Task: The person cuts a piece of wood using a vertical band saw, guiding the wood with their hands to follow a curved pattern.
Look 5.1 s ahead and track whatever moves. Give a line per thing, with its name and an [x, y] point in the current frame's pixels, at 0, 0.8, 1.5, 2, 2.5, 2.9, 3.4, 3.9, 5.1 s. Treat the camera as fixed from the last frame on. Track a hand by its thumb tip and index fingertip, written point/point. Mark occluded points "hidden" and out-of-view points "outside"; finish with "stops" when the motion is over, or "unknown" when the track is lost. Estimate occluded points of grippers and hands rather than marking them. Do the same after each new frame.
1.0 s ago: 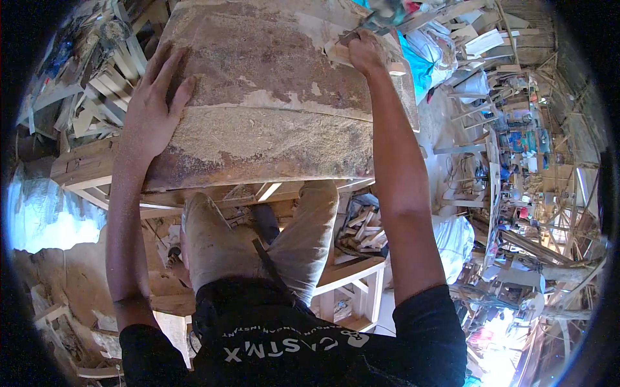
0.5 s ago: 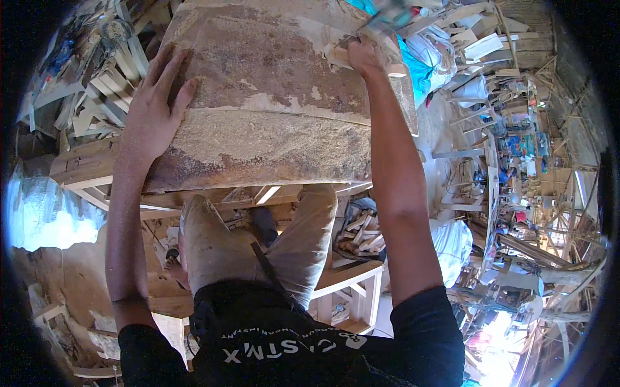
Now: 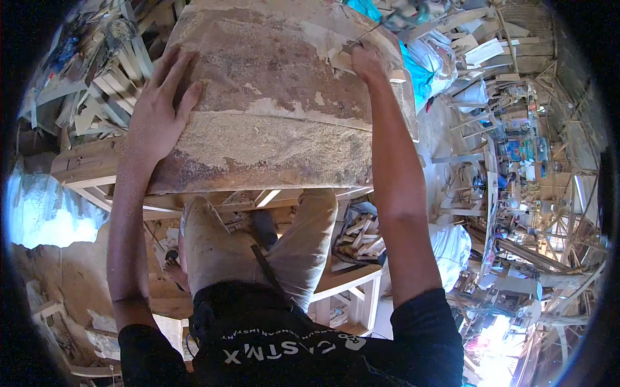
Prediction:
light wooden strip: [367, 67] [368, 64] [362, 61] [392, 75] [374, 64] [375, 63] [371, 64] [357, 60] [385, 138]
right hand: [355, 46]/[358, 44] [349, 52]/[351, 49] [343, 40]/[347, 41] [376, 57]/[378, 53] [354, 44]/[359, 44] [356, 46]/[358, 47] [351, 44]/[356, 43] [334, 40]/[342, 37] [385, 149]/[406, 137]

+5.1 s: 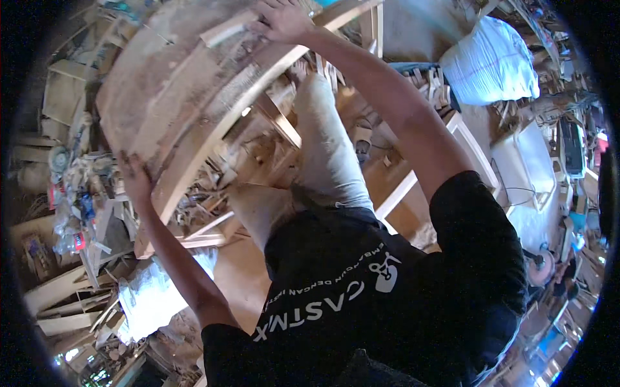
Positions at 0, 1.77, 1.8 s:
light wooden strip: [240, 23] [310, 24] [321, 20]
left hand: [138, 157]/[122, 152] [180, 75]/[169, 69] [183, 75]/[171, 68]
right hand: [251, 26]/[253, 3] [290, 13]/[296, 12] [309, 13]/[315, 17]

